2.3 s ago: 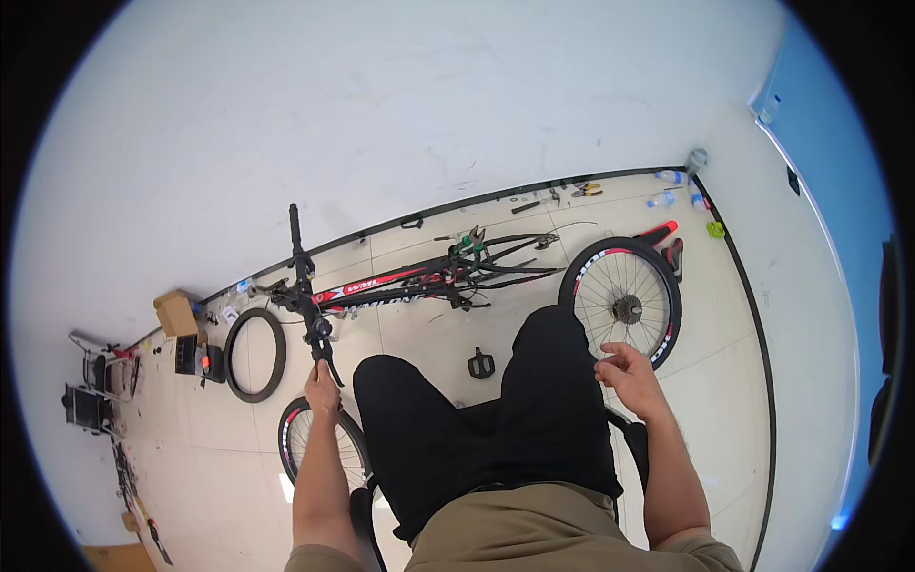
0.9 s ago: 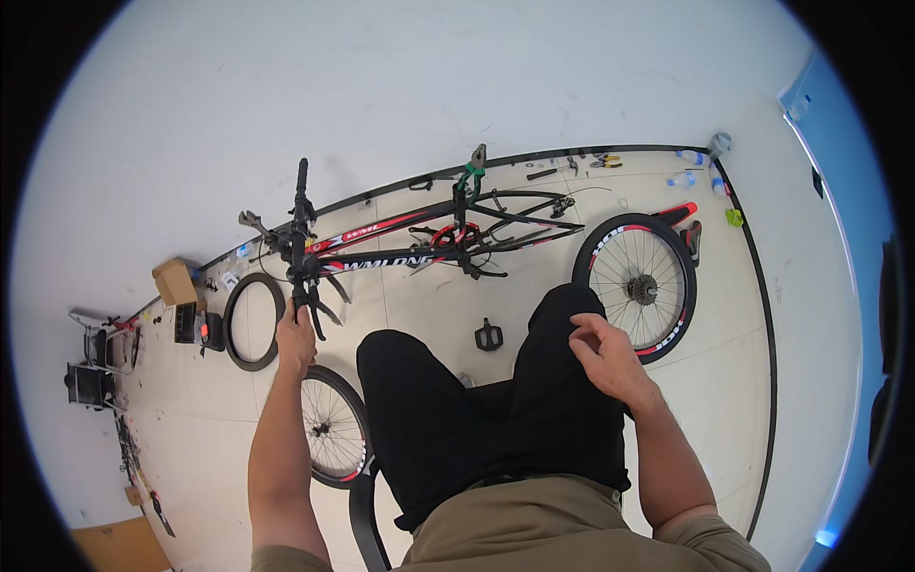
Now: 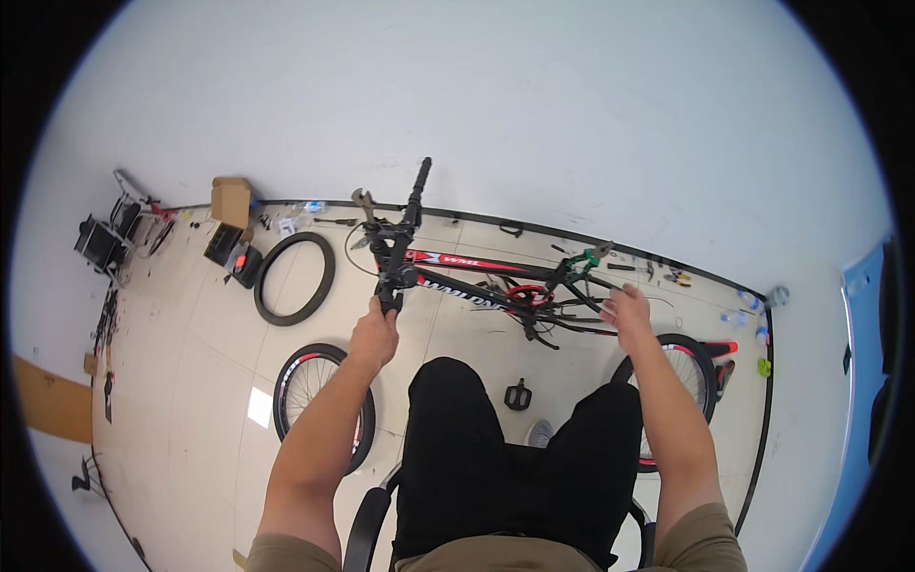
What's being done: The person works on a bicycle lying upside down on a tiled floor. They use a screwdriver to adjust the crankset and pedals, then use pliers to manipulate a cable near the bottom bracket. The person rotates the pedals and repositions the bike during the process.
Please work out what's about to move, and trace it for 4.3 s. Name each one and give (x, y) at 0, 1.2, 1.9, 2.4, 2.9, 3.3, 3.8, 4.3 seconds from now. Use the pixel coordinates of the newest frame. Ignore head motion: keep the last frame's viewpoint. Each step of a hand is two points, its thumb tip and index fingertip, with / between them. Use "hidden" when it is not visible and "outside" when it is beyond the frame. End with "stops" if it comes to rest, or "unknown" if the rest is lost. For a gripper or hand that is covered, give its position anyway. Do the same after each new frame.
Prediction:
green-handled pliers: (588, 259) (610, 247) (566, 381) (555, 397) (554, 392) (557, 390) (637, 408) (676, 440)
left hand: (392, 312)/(377, 301) (389, 313)/(376, 301) (380, 300)/(370, 296) (385, 306)/(371, 273) stops
right hand: (611, 292)/(622, 286) (625, 248)/(619, 247) (569, 360)/(560, 364) (544, 387)/(548, 383) (539, 395)/(540, 390) (540, 394)/(543, 388) (620, 406)/(616, 396) (658, 436)/(654, 425)

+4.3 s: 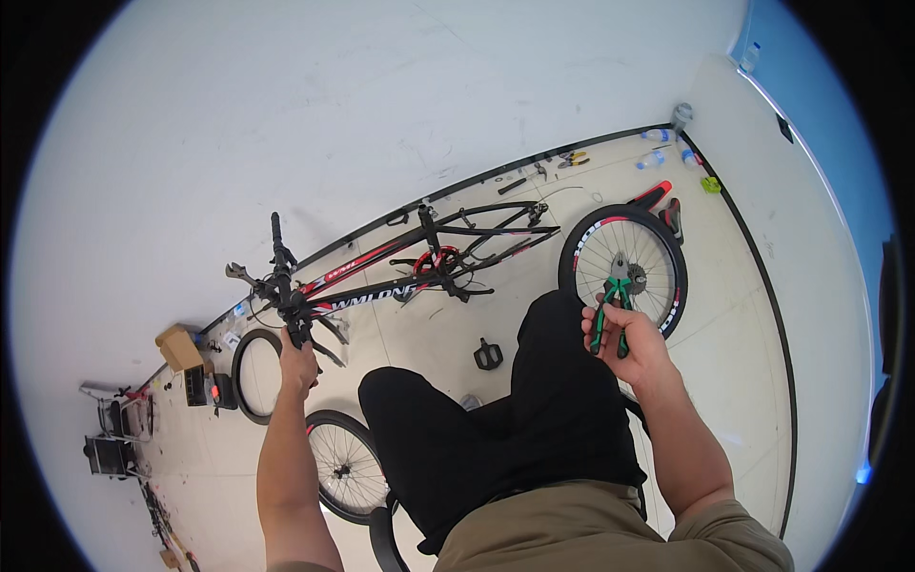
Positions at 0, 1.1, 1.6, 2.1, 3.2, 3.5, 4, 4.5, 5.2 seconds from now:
black and red bicycle frame: (370, 273) (380, 277) (380, 279) (377, 277) (377, 282) (385, 278) (382, 287) (375, 296) (374, 303)
green-handled pliers: (615, 297) (610, 253) (621, 236) (649, 236) (584, 221) (518, 248) (499, 259) (489, 279) (501, 284)
left hand: (308, 344)/(287, 326) (322, 381)/(296, 364) (321, 385)/(298, 368) (317, 381)/(298, 363) (326, 383)/(304, 371) (330, 385)/(309, 372) (331, 385)/(312, 380) (312, 381)/(297, 371) (295, 404)/(277, 384)
right hand: (608, 306)/(598, 298) (601, 258)/(594, 253) (612, 242)/(609, 239) (641, 236)/(635, 237) (571, 240)/(574, 238) (508, 261)/(508, 262) (509, 271)/(512, 271) (505, 289)/(506, 289) (511, 296)/(510, 295)

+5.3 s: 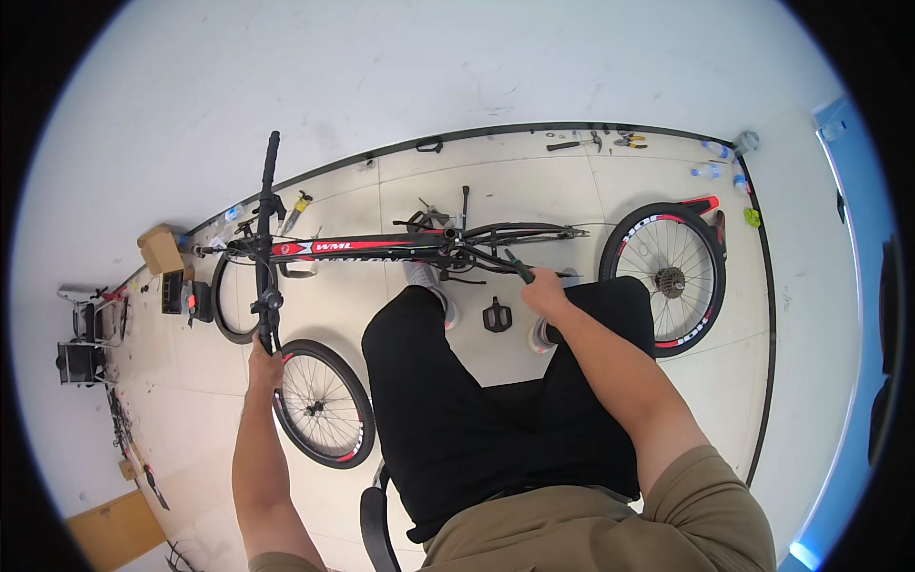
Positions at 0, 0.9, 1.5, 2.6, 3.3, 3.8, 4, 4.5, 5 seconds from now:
black and red bicycle frame: (375, 246) (372, 245) (379, 241) (380, 244) (379, 246) (384, 256) (389, 260) (392, 272) (394, 277)
green-handled pliers: (520, 269) (518, 285) (531, 272) (498, 308) (510, 266) (495, 279) (495, 290) (496, 301) (491, 311)
left hand: (277, 355)/(258, 332) (272, 344)/(268, 336) (292, 349)/(281, 337) (291, 349)/(290, 343) (294, 350)/(291, 345) (305, 370)/(303, 367) (314, 377)/(311, 370) (330, 392)/(324, 383) (337, 396)/(333, 390)
right hand: (529, 287)/(527, 285) (518, 281)/(516, 284) (525, 278)/(522, 282) (499, 320)/(498, 325) (503, 293)/(503, 292) (500, 304)/(500, 310) (501, 314)/(500, 321) (504, 328)/(505, 333) (504, 337)/(503, 335)

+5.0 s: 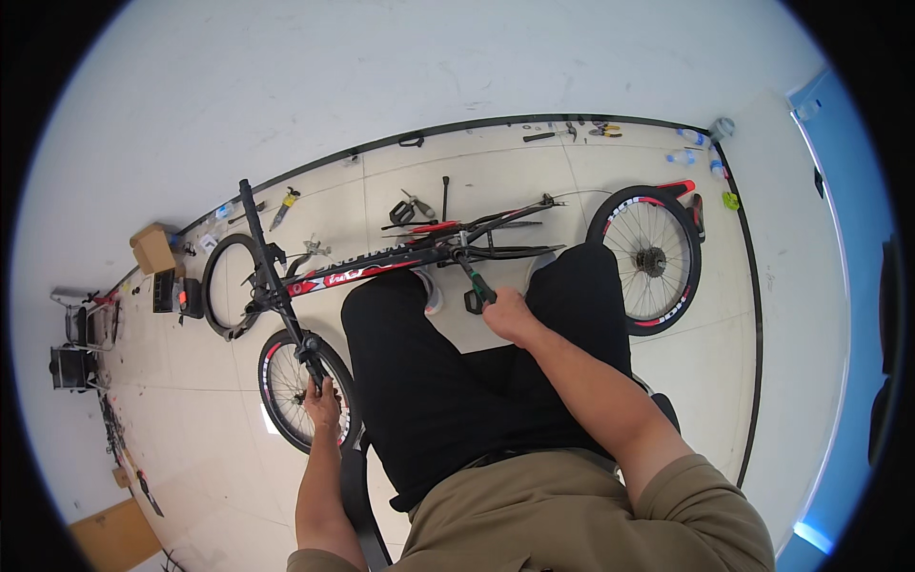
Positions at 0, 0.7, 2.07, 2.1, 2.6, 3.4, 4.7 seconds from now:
black and red bicycle frame: (383, 260) (385, 270) (390, 273) (390, 272) (390, 274) (388, 272) (382, 279)
left hand: (329, 378)/(325, 373) (340, 391)/(337, 386) (348, 395)/(344, 388) (348, 395)/(344, 389) (349, 397)/(345, 390) (351, 395)/(348, 390) (355, 393)/(356, 395)

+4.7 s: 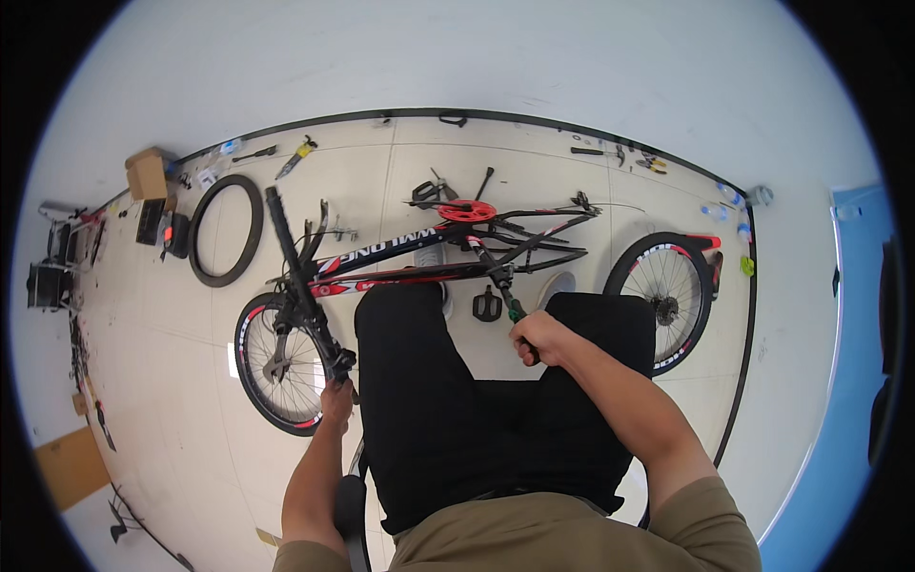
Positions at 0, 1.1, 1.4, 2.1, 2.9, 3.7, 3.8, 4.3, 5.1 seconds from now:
black and red bicycle frame: (400, 262) (408, 253) (393, 251) (418, 226) (422, 195) (419, 182) (420, 180) (419, 182) (423, 189)
green-handled pliers: (516, 313) (498, 306) (496, 308) (531, 276) (580, 218) (560, 219) (555, 217) (552, 215) (576, 190)
left hand: (349, 380)/(348, 382) (430, 244)/(429, 261) (401, 237)/(405, 254) (434, 217)/(434, 219) (440, 177)/(441, 182) (436, 167)/(444, 173) (439, 164)/(442, 172) (437, 164)/(440, 170) (446, 170)/(443, 174)
right hand: (512, 335)/(522, 335) (488, 327)/(497, 331) (489, 325)/(497, 329) (534, 291)/(518, 286) (568, 232)/(568, 226) (552, 228)/(546, 228) (549, 228)/(546, 227) (545, 229)/(544, 227) (556, 196)/(557, 193)

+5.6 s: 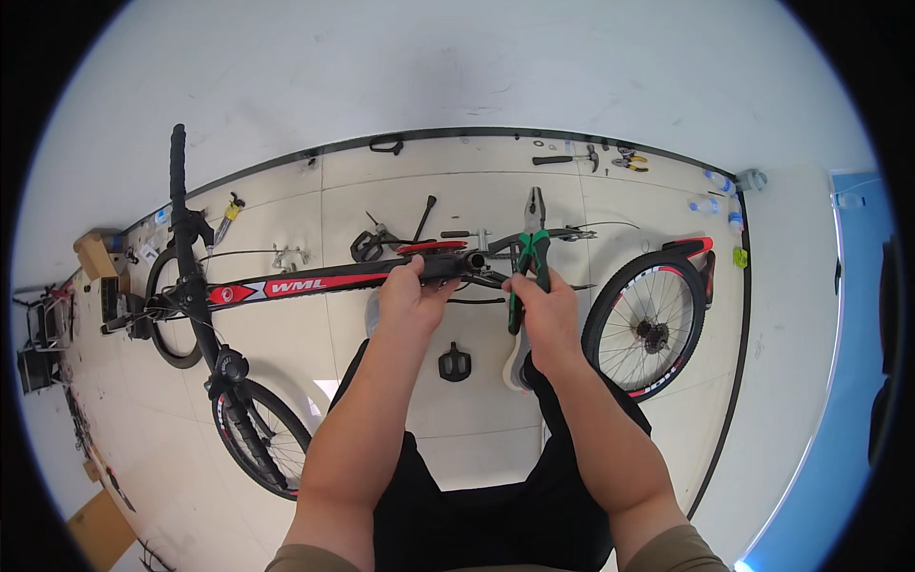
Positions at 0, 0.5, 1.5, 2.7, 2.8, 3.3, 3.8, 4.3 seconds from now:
green-handled pliers: (532, 250) (470, 309) (493, 279) (521, 255) (517, 256) (522, 255) (517, 262) (494, 313)
right hand: (517, 278)/(514, 278) (466, 353)/(460, 327) (493, 327)/(515, 278) (519, 285)/(513, 272) (510, 288)/(505, 275) (498, 290)/(501, 278) (503, 285)/(502, 273) (470, 331)/(473, 331)

